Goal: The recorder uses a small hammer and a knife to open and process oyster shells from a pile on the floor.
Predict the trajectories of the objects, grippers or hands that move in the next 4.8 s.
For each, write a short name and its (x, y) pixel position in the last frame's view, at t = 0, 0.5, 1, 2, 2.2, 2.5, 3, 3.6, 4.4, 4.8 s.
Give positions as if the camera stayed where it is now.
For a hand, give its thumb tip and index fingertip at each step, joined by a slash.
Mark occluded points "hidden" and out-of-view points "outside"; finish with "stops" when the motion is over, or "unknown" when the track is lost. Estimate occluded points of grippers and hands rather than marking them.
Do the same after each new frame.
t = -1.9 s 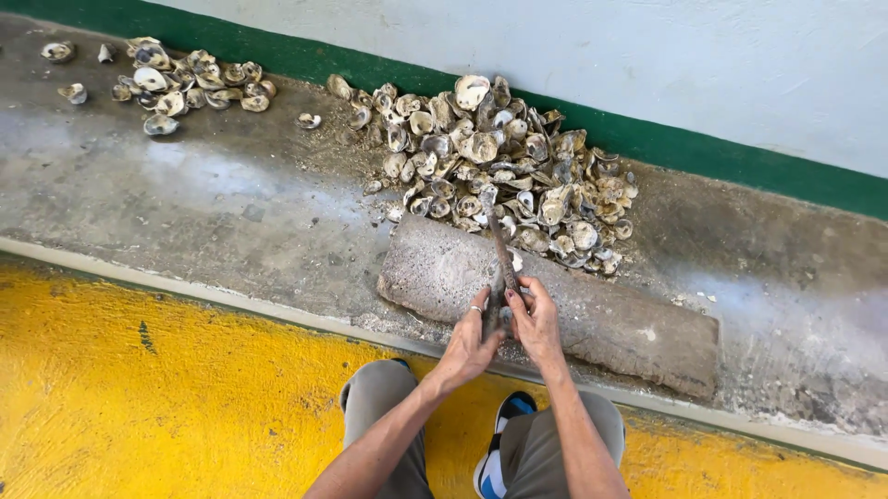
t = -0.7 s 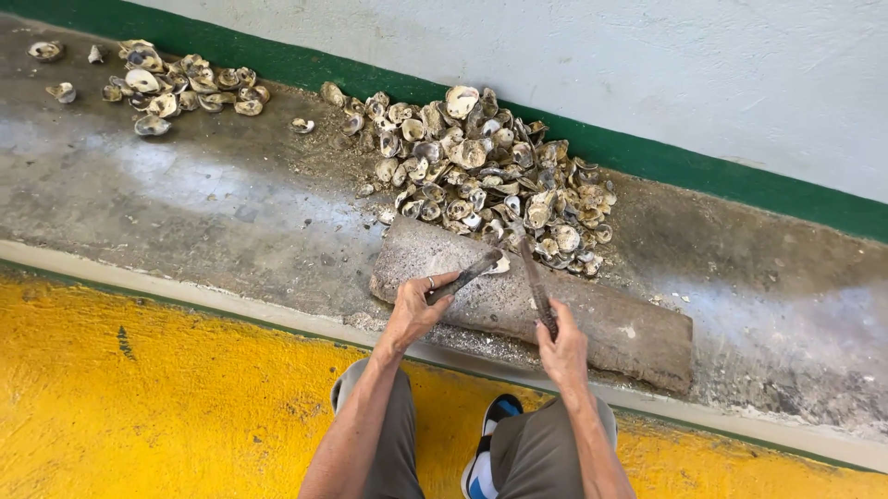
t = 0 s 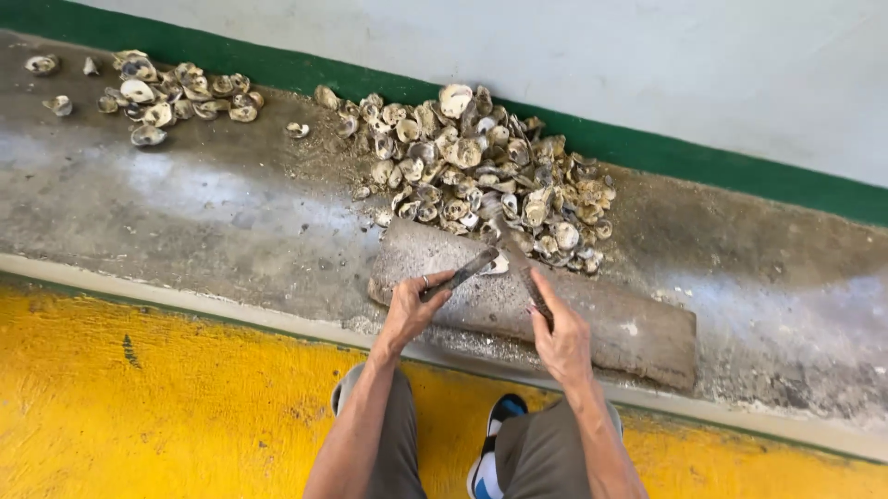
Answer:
small hammer with brown handle: (524, 272) (528, 262) (510, 268) (508, 250) (533, 244) (532, 252) (521, 250) (524, 246) (526, 246) (507, 247)
gray knife-like metal tool: (461, 274) (463, 281) (466, 279) (500, 303) (516, 297) (515, 303) (509, 305) (512, 301) (514, 304) (499, 302)
cream oyster shell with dark spot: (495, 265) (495, 265) (495, 265) (467, 273) (464, 274) (379, 240) (267, 118) stops
left hand: (447, 294)/(449, 276) (449, 296)/(451, 276) (451, 296)/(450, 272) (473, 259)/(476, 257) (447, 266)/(450, 263) (372, 237)/(375, 234) (420, 191)/(424, 185) (415, 204)/(426, 196) (466, 260)/(475, 258) (467, 267)/(475, 264)
right hand: (532, 309)/(537, 272) (539, 314)/(547, 280) (513, 309)/(517, 289) (499, 293)/(508, 281) (516, 287)/(525, 276) (513, 289)/(521, 281) (506, 290)/(514, 281) (508, 287)/(518, 277) (514, 288)/(517, 277) (496, 291)/(502, 278)

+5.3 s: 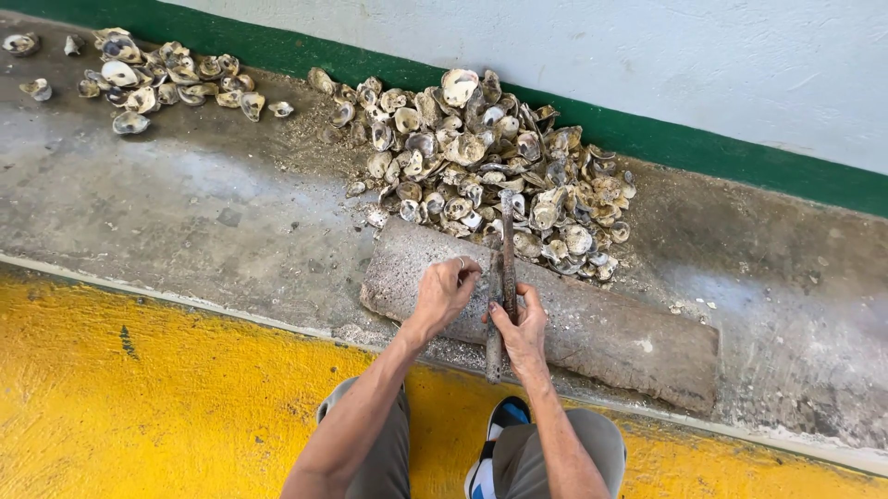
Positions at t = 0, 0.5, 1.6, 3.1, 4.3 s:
small hammer with brown handle: (508, 259) (505, 256) (532, 261) (514, 259) (536, 248)
gray knife-like metal tool: (495, 316) (472, 306) (460, 285) (498, 304) (520, 305)
left hand: (474, 274)/(477, 271) (466, 347)/(460, 308) (440, 306)/(439, 278) (502, 341)/(481, 305) (482, 274)/(470, 266)
right hand: (492, 305)/(502, 289) (495, 299)/(500, 290) (542, 318)/(552, 286) (505, 303)/(516, 286) (519, 295)/(529, 276)

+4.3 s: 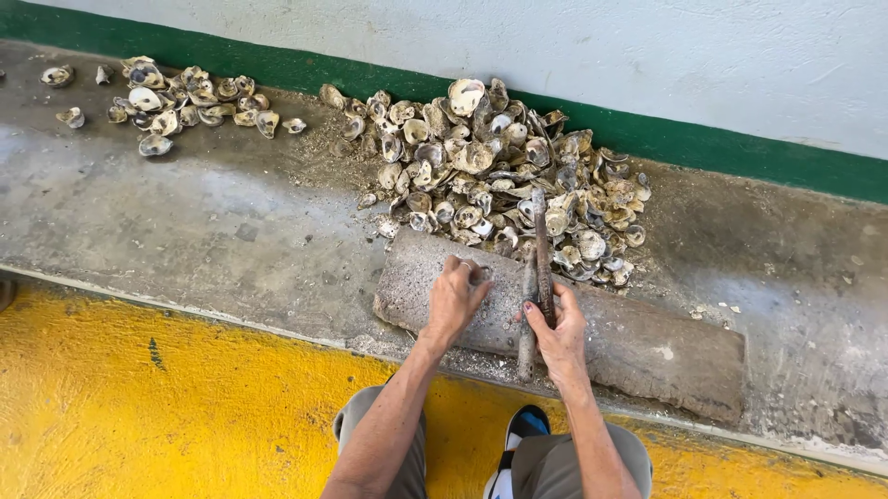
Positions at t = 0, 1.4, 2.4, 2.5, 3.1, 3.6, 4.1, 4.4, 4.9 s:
small hammer with brown handle: (542, 258) (533, 258) (531, 260) (531, 262) (521, 262) (521, 265) (527, 273) (532, 280) (542, 291)
gray knife-like metal tool: (529, 316) (523, 315) (523, 318) (524, 318) (517, 318) (512, 316) (477, 289) stops
left hand: (490, 285)/(479, 277) (412, 200)/(415, 197) (482, 274)/(482, 273) (482, 274)/(483, 273) (483, 272)/(482, 270) (527, 357)/(497, 296) (463, 313)/(468, 285) (468, 306)/(468, 278) (469, 308)/(468, 280)
right hand: (526, 306)/(537, 286) (520, 305)/(532, 286) (521, 306)/(528, 285) (521, 306)/(528, 286) (513, 311)/(523, 290) (510, 312)/(522, 289) (542, 320)/(547, 288) (553, 331)/(552, 290) (557, 334)/(561, 293)

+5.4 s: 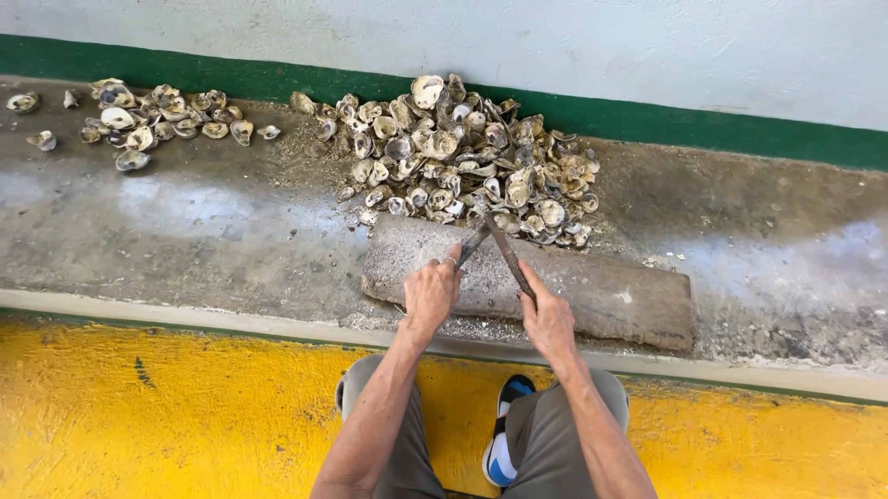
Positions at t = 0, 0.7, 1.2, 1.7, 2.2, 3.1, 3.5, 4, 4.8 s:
small hammer with brown handle: (511, 261) (525, 234) (521, 225) (499, 235) stops
gray knife-like metal tool: (465, 251) (468, 252) (465, 250) (471, 260) (496, 276) stops
small round brownish oyster shell: hidden hidden hidden hidden (474, 251) (458, 250) (443, 244) (326, 142) hidden
gray oyster shell with white rim: (397, 207) (397, 207) (397, 207) (397, 207) (397, 207) (397, 207) (397, 207) (397, 207) (421, 190)
left hand: (461, 273)/(456, 248) (460, 273)/(455, 244) (456, 272)/(452, 246) (471, 280)/(460, 254) (460, 247)/(453, 246) (445, 244)/(442, 247) (433, 238)/(428, 239) (344, 164)/(328, 154) (411, 182)/(411, 174)
right hand: (522, 296)/(524, 260) (538, 286)/(545, 247) (534, 287)/(542, 249) (502, 280)/(505, 279) (496, 277)/(500, 270) stops

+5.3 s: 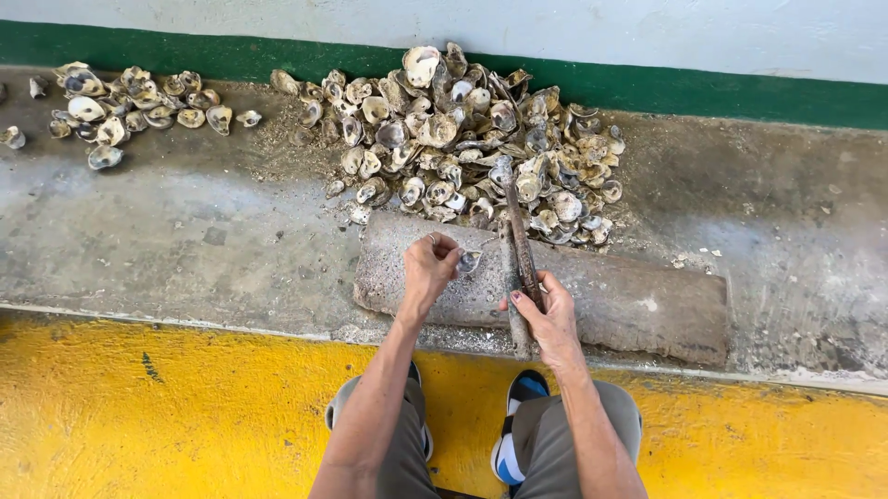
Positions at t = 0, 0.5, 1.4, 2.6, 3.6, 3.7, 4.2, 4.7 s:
small hammer with brown handle: (519, 236) (503, 247) (510, 246) (507, 247) (518, 245) (518, 242) (506, 252) (509, 253)
gray knife-like metal tool: (512, 287) (504, 298) (516, 304) (514, 305) (519, 301) (520, 300) (512, 307) (517, 310)
left hand: (455, 249)/(455, 247) (462, 253)/(461, 253) (472, 264)/(468, 254) (463, 261)/(467, 235) (463, 259)/(466, 256) (463, 258)/(465, 255) (477, 263)/(477, 248) (485, 286)/(478, 260)

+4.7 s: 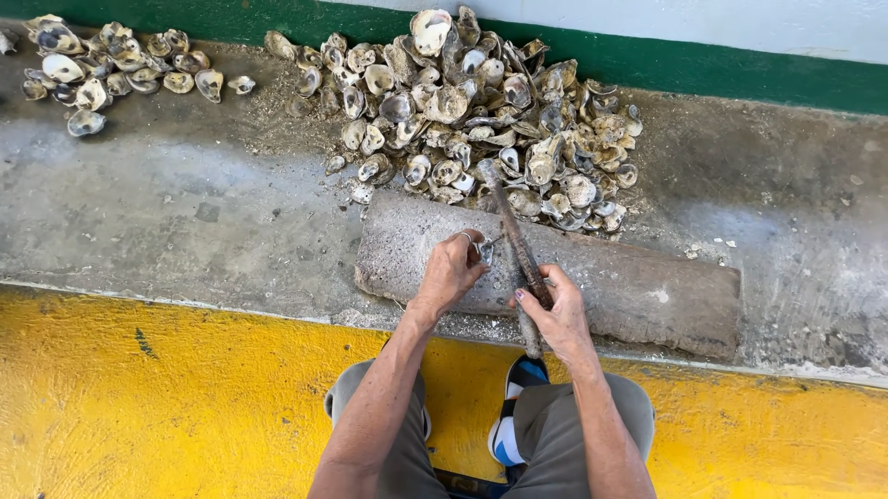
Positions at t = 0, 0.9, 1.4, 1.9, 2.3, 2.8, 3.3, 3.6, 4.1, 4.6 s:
small hammer with brown handle: (515, 236) (550, 217) (543, 218) (507, 232) (502, 234) (498, 237) (509, 255) (521, 259) (515, 252) (504, 239)
gray knife-like metal tool: (520, 295) (542, 282) (536, 285) (512, 289) (507, 289) (494, 284) (470, 270) stops
gray oyster shell with white rim: (484, 252) (472, 222) (476, 225) (475, 245) (478, 248) (480, 258) stops
left hand: (487, 268)/(481, 241) (463, 232)/(457, 203) (466, 235)/(459, 208) (463, 248)/(463, 226) (472, 255)/(461, 227) (496, 314)/(488, 286) (451, 301)/(455, 279) stops
right hand: (519, 292)/(523, 278) (544, 286)/(548, 269) (536, 287)/(542, 270) (510, 288)/(516, 274) (505, 290)/(513, 275) (507, 290)/(510, 281) (532, 309)/(536, 271) (541, 311)/(545, 271) (539, 305)/(542, 271) (539, 306)/(538, 269)

